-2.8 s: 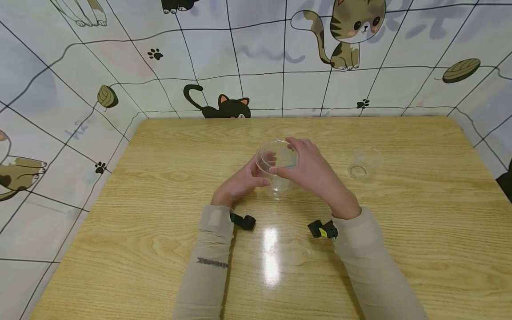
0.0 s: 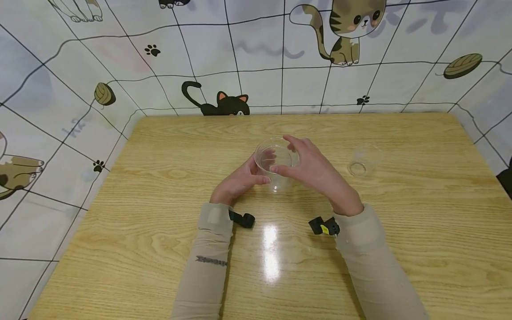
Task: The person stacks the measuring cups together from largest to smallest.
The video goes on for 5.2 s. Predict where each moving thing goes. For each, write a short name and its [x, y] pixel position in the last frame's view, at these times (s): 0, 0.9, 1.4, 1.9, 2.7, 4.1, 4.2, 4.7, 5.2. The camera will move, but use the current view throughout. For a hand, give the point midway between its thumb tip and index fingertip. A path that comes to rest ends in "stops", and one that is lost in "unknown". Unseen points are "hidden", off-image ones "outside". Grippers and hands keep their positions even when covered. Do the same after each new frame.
right hand: [281, 151] [280, 151] [280, 151] [283, 149] [306, 134] [344, 123] [347, 122] [355, 124] [363, 123]

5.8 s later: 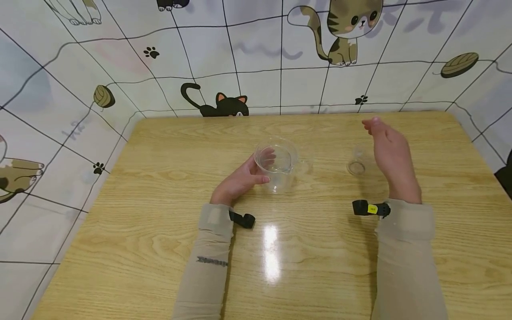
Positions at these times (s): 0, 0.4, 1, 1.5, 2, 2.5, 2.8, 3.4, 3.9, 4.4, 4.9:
right hand: [376, 118] [366, 129] [360, 145] [364, 150] [365, 150] [366, 151] [363, 151] [362, 151] unknown

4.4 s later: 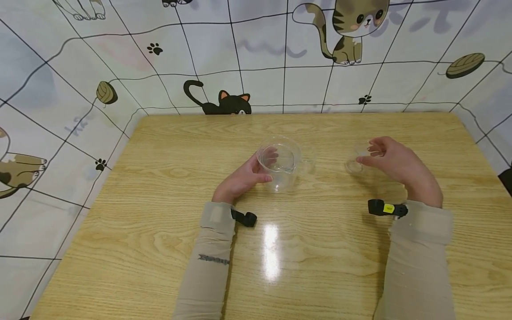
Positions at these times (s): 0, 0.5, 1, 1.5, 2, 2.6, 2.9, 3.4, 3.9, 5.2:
small clear measuring cup: [360, 157] [360, 154] [361, 149] [358, 148] [355, 146] [351, 146] [349, 144] [343, 140] [332, 137] [330, 133]
right hand: [368, 147] [371, 142] [372, 136] [370, 134] [366, 131] [362, 131] [359, 128] [350, 129] [336, 131] [335, 130]

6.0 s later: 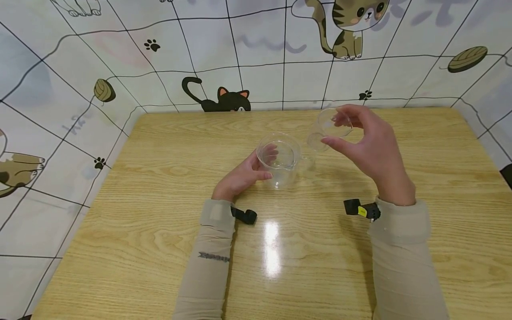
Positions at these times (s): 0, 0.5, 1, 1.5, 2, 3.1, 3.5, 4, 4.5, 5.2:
small clear measuring cup: [328, 130] [322, 132] [316, 135] [310, 137] [307, 138] [302, 138] [298, 139] [295, 141] [295, 142] [292, 146]
right hand: [334, 126] [327, 128] [322, 131] [314, 133] [312, 134] [306, 137] [302, 138] [299, 141] [299, 140] [296, 144]

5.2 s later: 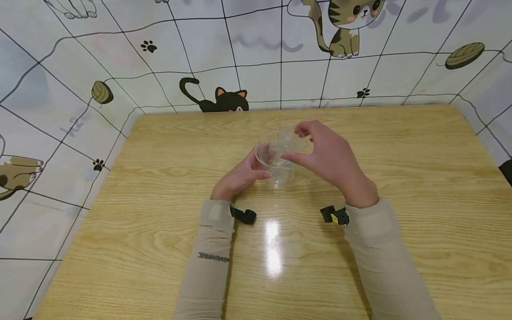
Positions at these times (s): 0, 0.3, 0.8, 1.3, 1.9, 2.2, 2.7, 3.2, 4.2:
small clear measuring cup: [289, 145] [286, 146] [284, 148] [283, 149] [283, 149] [280, 149] stops
right hand: [293, 143] [292, 144] [290, 146] [288, 147] [287, 148] stops

